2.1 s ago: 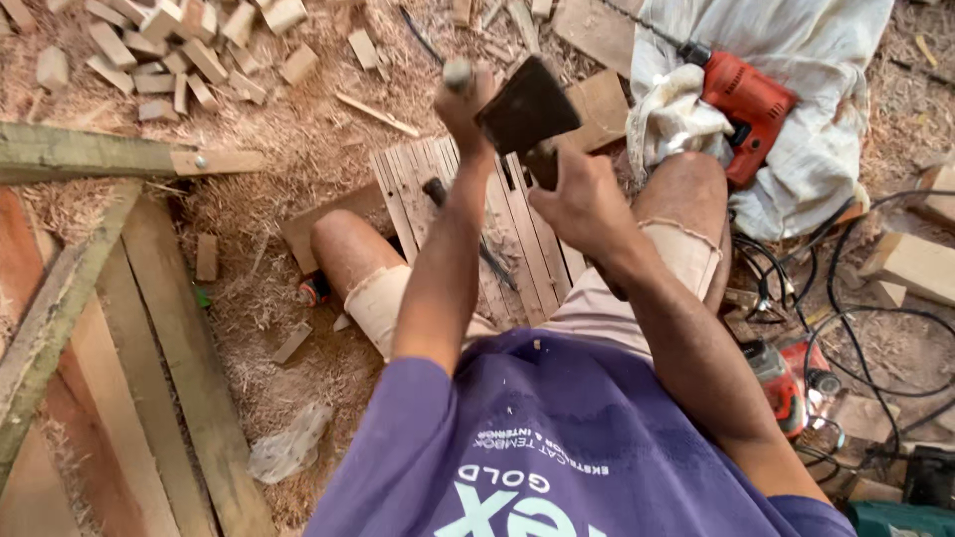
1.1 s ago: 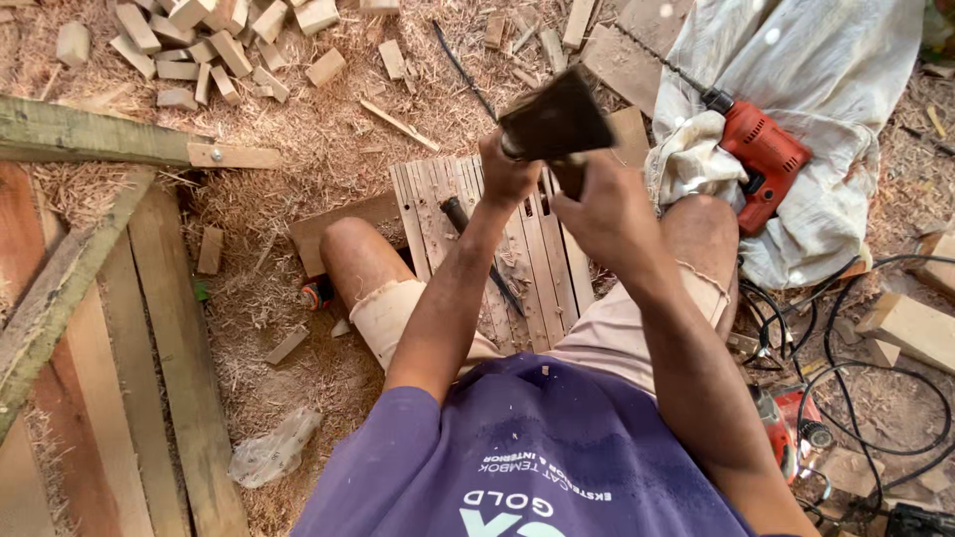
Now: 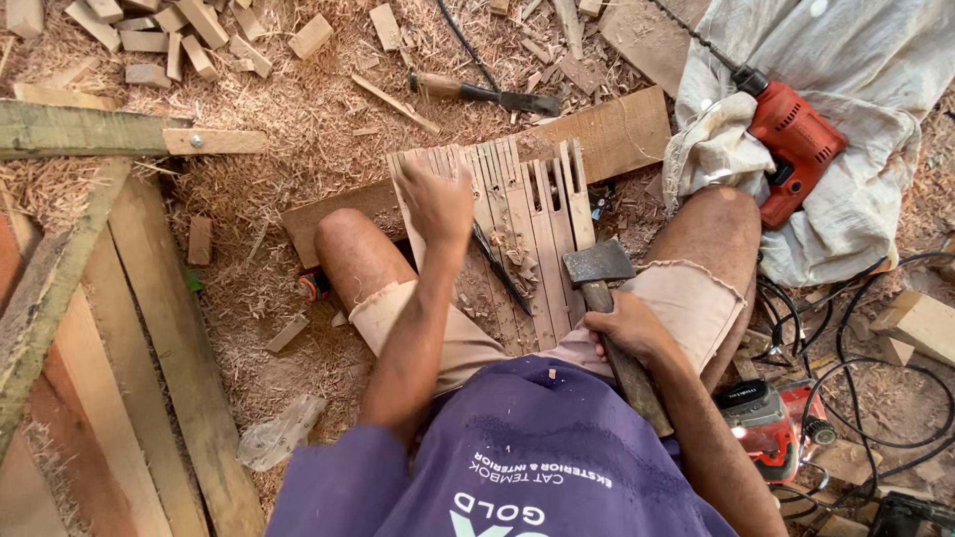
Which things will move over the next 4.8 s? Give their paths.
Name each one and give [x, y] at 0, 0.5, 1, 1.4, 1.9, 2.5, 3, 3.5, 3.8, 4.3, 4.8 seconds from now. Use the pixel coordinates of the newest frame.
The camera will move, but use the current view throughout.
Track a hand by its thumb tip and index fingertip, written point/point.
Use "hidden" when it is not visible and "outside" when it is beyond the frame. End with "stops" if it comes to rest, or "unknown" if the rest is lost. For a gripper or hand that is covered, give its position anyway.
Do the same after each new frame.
hatchet with wooden handle: [601, 306] [602, 295] [598, 295] [601, 295] [699, 160] [618, 166] [644, 245] [575, 205] [629, 221] [650, 259] [710, 300]
narrow chisel with wooden handle: [475, 231] [490, 161] [529, 133] [502, 144] [546, 139] [546, 148] [558, 146] [535, 167] [532, 99] [534, 217] [547, 237]
left hand: [462, 160]/[421, 149] [513, 131]/[502, 135] [566, 123]/[555, 117] [534, 115]/[528, 134] [571, 131]/[574, 124] [572, 141]/[568, 151] [567, 136]/[562, 152] [564, 144]/[563, 153] [561, 105]/[558, 117] [572, 179]/[553, 197] [571, 221]/[566, 242]
right hand: [585, 320]/[593, 323] [584, 310]/[592, 316] [582, 310]/[590, 314] [587, 308]/[595, 303] [641, 200]/[673, 151] [603, 190]/[629, 151] [615, 264]/[634, 240] [580, 216]/[598, 188] [613, 249]/[630, 212] [617, 272]/[626, 257] [660, 302]/[682, 274]

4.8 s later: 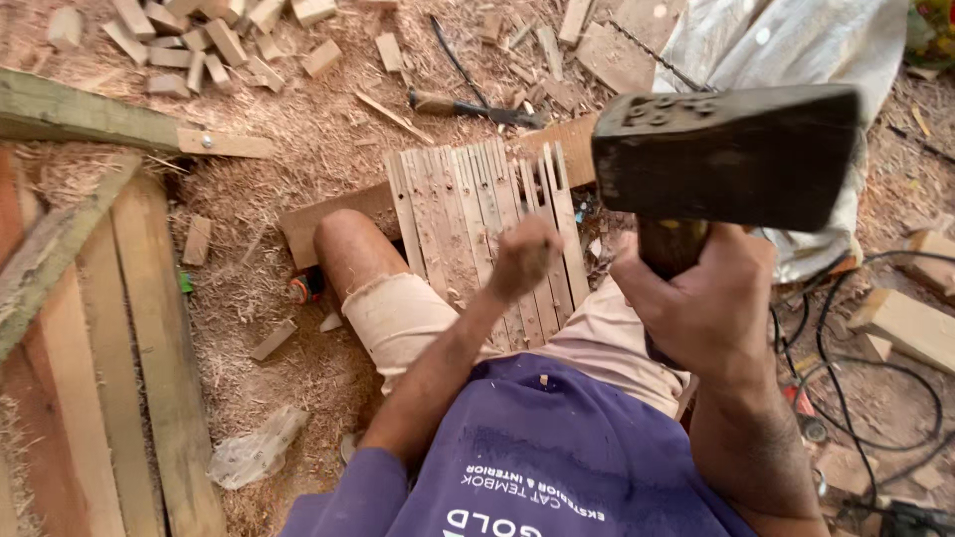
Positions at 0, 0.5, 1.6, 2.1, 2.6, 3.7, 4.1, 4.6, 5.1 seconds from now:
hatchet with wooden handle: [675, 242] [591, 231] [574, 284] [605, 260] [559, 226] [620, 288] [619, 283] [646, 202] [557, 63]
narrow chisel with wooden handle: [533, 242] [509, 120] [509, 202] [518, 225] [502, 163] [457, 129] [473, 137] [520, 127] [506, 125]
left hand: [554, 222]/[550, 243] [537, 110]/[532, 123] [546, 204]/[533, 221] [547, 194]/[535, 214] [541, 153]/[533, 166] [505, 134]/[492, 154] [485, 99]/[483, 119] [540, 97]/[534, 125] [527, 81]/[528, 97]
right hand: [630, 246]/[649, 223] [576, 254]/[587, 253] [555, 296]/[563, 298] [580, 276]/[587, 282] [554, 245]/[566, 214] [596, 298]/[602, 302] [598, 297]/[606, 297] [617, 221]/[625, 228] [532, 83]/[549, 44]

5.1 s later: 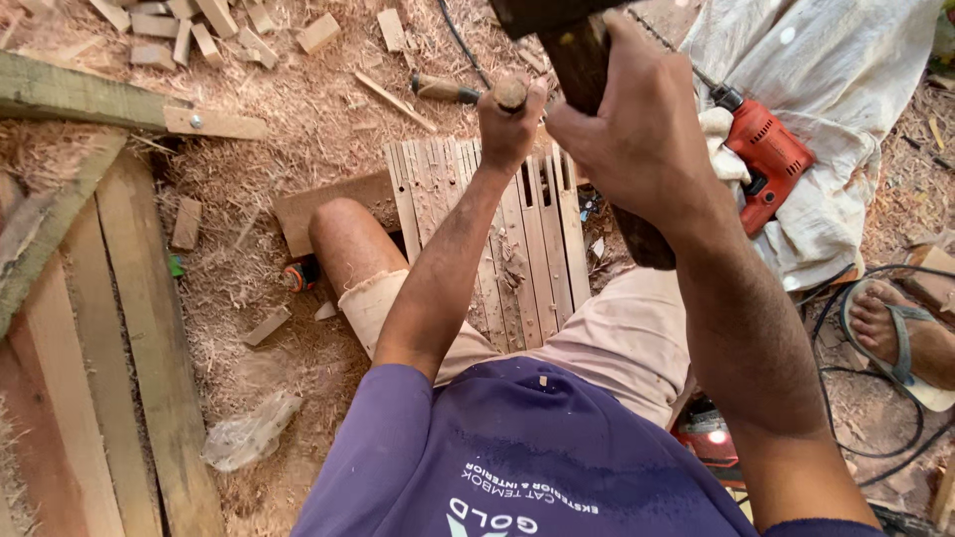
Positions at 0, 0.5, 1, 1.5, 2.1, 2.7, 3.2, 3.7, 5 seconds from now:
hatchet with wooden handle: [582, 72] [564, 33] [580, 34] [565, 29] [566, 12] [528, 53] [535, 53] [617, 81] [647, 317]
narrow chisel with wooden handle: [515, 116] [514, 92] [511, 89] [512, 99] [519, 106] [516, 119] [516, 118] [516, 119] [508, 125]
left hand: [540, 71]/[540, 88] [536, 26]/[532, 55] [530, 29]/[526, 48] [536, 35]/[530, 60] [538, 54]/[534, 66] [534, 58]/[534, 69] [537, 57]/[538, 75] [536, 75]/[535, 87] [520, 83]/[516, 91]
right hand: [553, 92]/[575, 50] [555, 67]/[569, 54] [560, 43]/[576, 27] [545, 44]/[560, 23] [543, 37]/outside [540, 76]/[551, 54] [540, 84]/[551, 69] [598, 110]/[619, 102] [624, 333]/[632, 338]

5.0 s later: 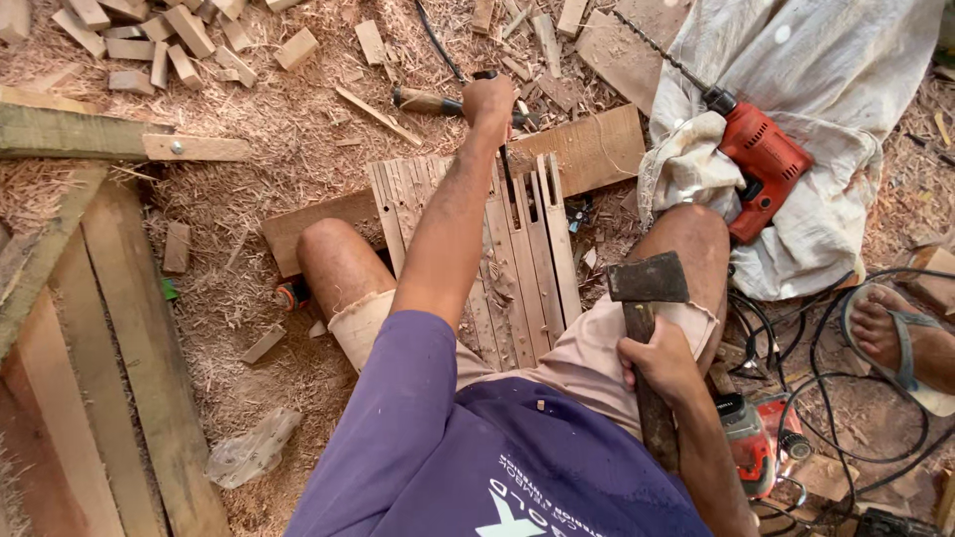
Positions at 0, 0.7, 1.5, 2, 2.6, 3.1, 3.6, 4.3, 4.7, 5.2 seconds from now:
hatchet with wooden handle: [642, 328] [638, 320] [605, 285] [564, 277] [714, 292] [557, 232] [547, 228] [635, 311] [605, 294] [618, 326]
narrow chisel with wooden handle: [497, 131] [501, 141] [465, 112] [482, 153] [495, 165] [513, 215] [498, 111] [521, 223] [501, 131] [515, 270]
left hand: [507, 88]/[503, 96] [509, 94]/[507, 103] [471, 48]/[474, 69] [495, 114]/[495, 138] [524, 127]/[527, 156] [543, 192]/[543, 189] [527, 81]/[524, 104] [550, 214]/[539, 229] [526, 116]/[526, 129] [539, 230]/[535, 250]
right hand: [619, 345]/[626, 350] [616, 337]/[625, 342] [584, 303]/[593, 306] [555, 289]/[569, 281] [656, 290]/[686, 269] [551, 251]/[566, 214] [557, 254]/[571, 226] [587, 297]/[607, 280] [586, 318]/[591, 316] [600, 343]/[606, 347]

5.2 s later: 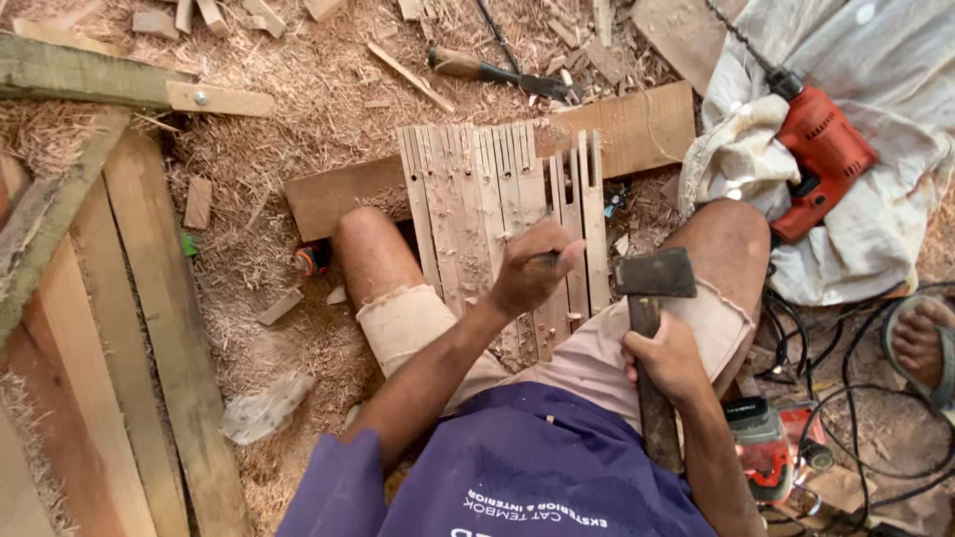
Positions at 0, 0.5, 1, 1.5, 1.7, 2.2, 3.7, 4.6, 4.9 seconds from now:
hatchet with wooden handle: [646, 321] [651, 320] [738, 217] [669, 55] [590, 83] [578, 50] [759, 214] [605, 98] [733, 89]
narrow chisel with wooden handle: [546, 255] [547, 148] [558, 150] [552, 80] [555, 121] [550, 108] [548, 123] [561, 123] [586, 103]
left hand: [576, 214]/[568, 235] [576, 120]/[567, 148] [590, 127]/[577, 151] [578, 27]/[579, 48] [584, 62]/[586, 74] [570, 41]/[575, 58] [573, 78]/[571, 92] [599, 75]/[602, 76] [636, 56]/[637, 67]
right hand: [625, 337]/[632, 341] [629, 336]/[635, 342] [666, 222]/[686, 216] [626, 108]/[660, 60] [593, 117]/[611, 67] [588, 85]/[604, 62] [712, 243]/[721, 246] [610, 137]/[628, 98] [746, 162]/[779, 138]

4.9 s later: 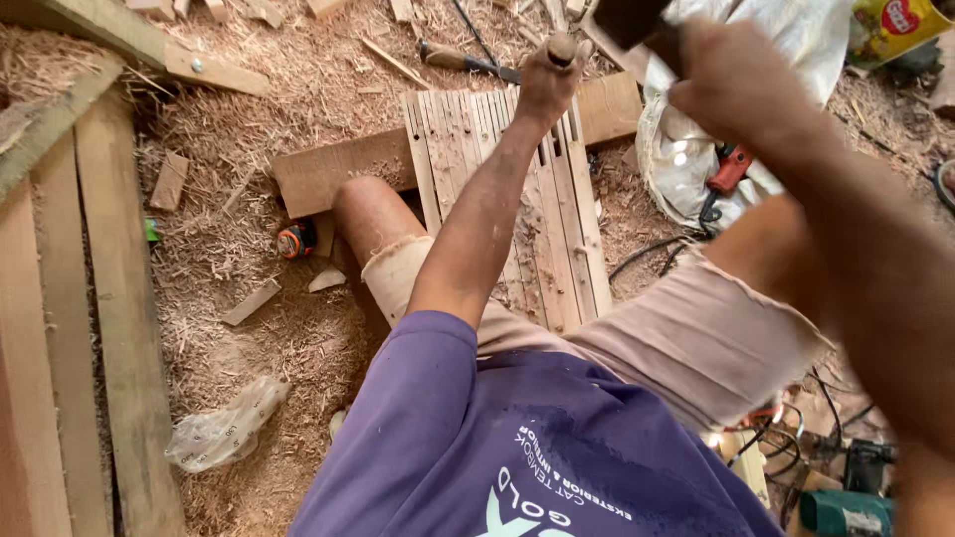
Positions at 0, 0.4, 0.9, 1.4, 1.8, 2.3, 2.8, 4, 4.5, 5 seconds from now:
hatchet with wooden handle: [668, 42] [686, 44] [709, 47] [732, 49] [617, 50] [658, 74] [638, 45] [603, 35] [563, 30] [615, 152]
narrow chisel with wooden handle: [555, 78] [576, 83] [549, 78] [521, 84] [529, 95] [522, 87] [516, 68] [520, 79] [514, 95] [515, 89]
left hand: [592, 36]/[592, 46] [606, 41]/[610, 55] [582, 39]/[582, 57] [553, 59]/[550, 72] [560, 69]/[559, 82] [550, 59]/[549, 73] [537, 20]/[540, 37] [535, 38]/[534, 60] stops
right hand: [686, 94]/[704, 76] [759, 107]/[792, 90] [762, 66]/[788, 57] [652, 31]/[670, 29] [615, 70]/[617, 43] [606, 55]/[613, 38] [571, 25]/[583, 19] [554, 28]/[566, 26] [558, 51]/[565, 38] [601, 165]/[611, 174]

